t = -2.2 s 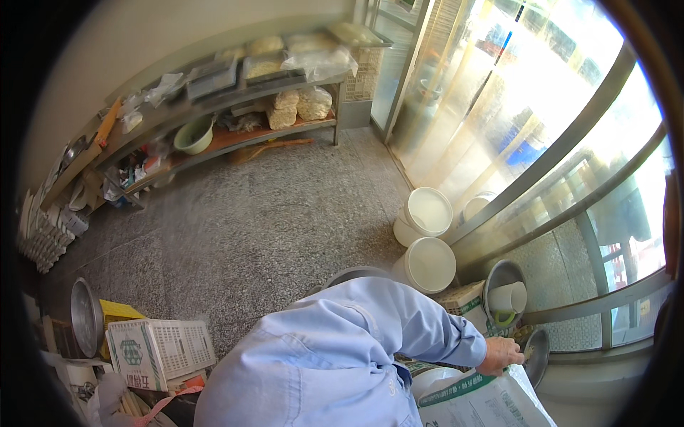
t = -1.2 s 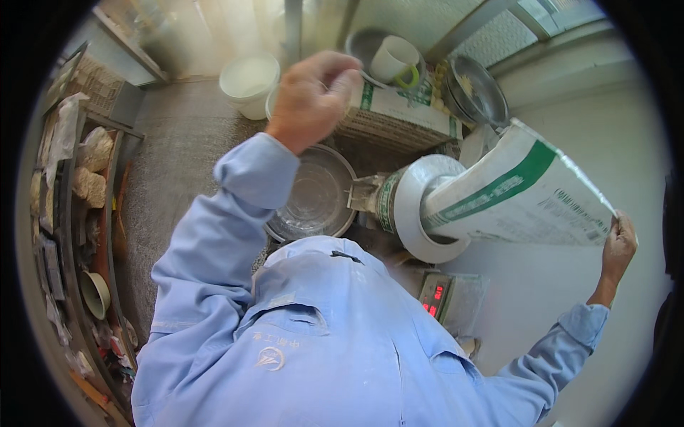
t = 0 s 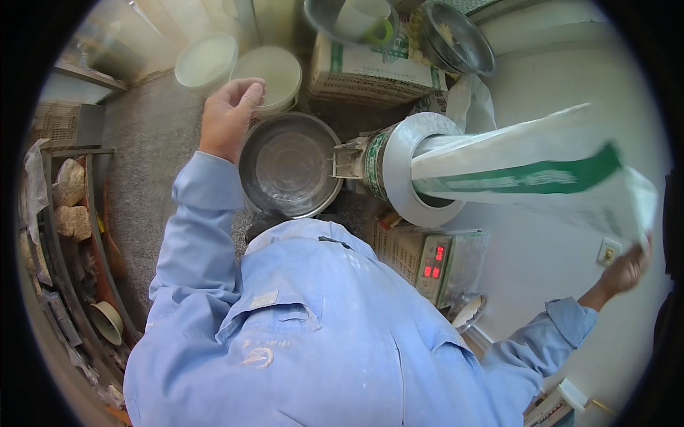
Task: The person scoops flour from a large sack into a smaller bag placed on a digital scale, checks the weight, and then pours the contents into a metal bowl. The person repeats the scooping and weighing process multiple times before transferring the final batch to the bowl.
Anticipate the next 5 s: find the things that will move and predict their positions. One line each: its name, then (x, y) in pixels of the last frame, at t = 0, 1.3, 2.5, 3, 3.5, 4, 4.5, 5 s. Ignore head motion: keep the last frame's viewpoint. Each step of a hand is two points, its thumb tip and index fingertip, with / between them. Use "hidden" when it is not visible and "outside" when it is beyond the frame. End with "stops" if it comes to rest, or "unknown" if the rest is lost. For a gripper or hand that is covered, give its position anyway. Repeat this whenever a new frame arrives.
white and green flour sack: (534, 171) (535, 220) (486, 178) (298, 180) (283, 174) (284, 162) (162, 182) (103, 317)
left hand: (258, 85)/(262, 83) (431, 177)/(450, 144) (315, 167)/(313, 157) (232, 276)/(217, 276) (265, 317)/(258, 329) (244, 326)/(244, 336) (216, 325)/(218, 335) (239, 340)/(256, 347)
right hand: (632, 238)/(637, 227) (608, 303)/(613, 296) (638, 270)/(658, 251) (341, 160)/(336, 158) (328, 122)/(324, 119) (328, 125)/(330, 124) (126, 144)/(136, 128) (89, 322)/(90, 323)

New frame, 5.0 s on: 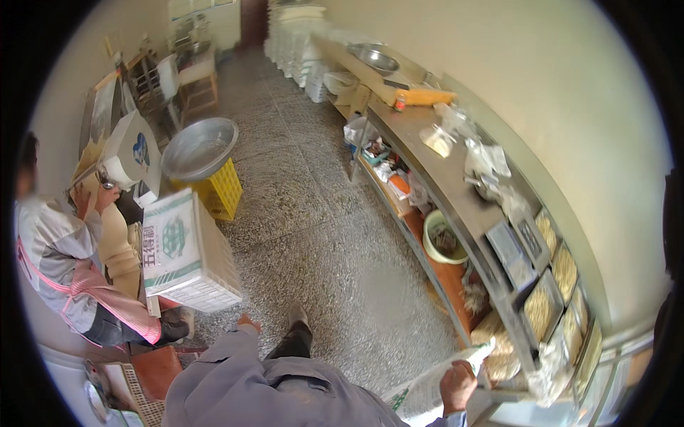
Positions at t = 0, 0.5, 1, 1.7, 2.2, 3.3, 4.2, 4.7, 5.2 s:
white and green flour sack: (425, 395) (344, 157) (320, 40) (284, 51) (286, 42) (317, 18) (324, 26) stops
left hand: (262, 325)/(242, 313) (278, 246)/(266, 244) (288, 136)/(306, 153) (245, 85)/(252, 83) (243, 56)/(245, 56) (285, 11)/(284, 10) (347, 14)/(347, 15) (307, 26)/(308, 24) (285, 40)/(283, 40)
right hand: (455, 370)/(454, 371) (356, 124)/(359, 127) (342, 43)/(348, 47) (305, 40)/(311, 40) (313, 41)/(316, 40) (322, 27)/(325, 26) (312, 42)/(315, 42) (283, 49)/(284, 50) (283, 59)/(284, 61)

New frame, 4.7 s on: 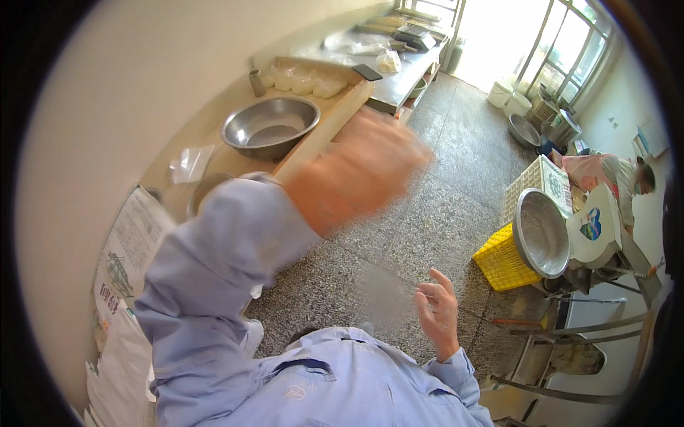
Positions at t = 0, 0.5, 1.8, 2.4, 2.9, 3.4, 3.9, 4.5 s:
left hand: (405, 176)/(417, 154) (471, 228)/(483, 219) (514, 48)/(517, 46) (500, 80)/(500, 79) (455, 111)/(454, 111) (496, 98)/(495, 98) (516, 107)/(513, 108) (512, 105)/(510, 105)
right hand: (418, 296)/(420, 289) (464, 221)/(463, 219) (512, 108)/(512, 108) (526, 115)/(527, 117) (537, 104)/(538, 106) (547, 107)/(548, 109) (566, 123)/(568, 126) (589, 174)/(586, 176)

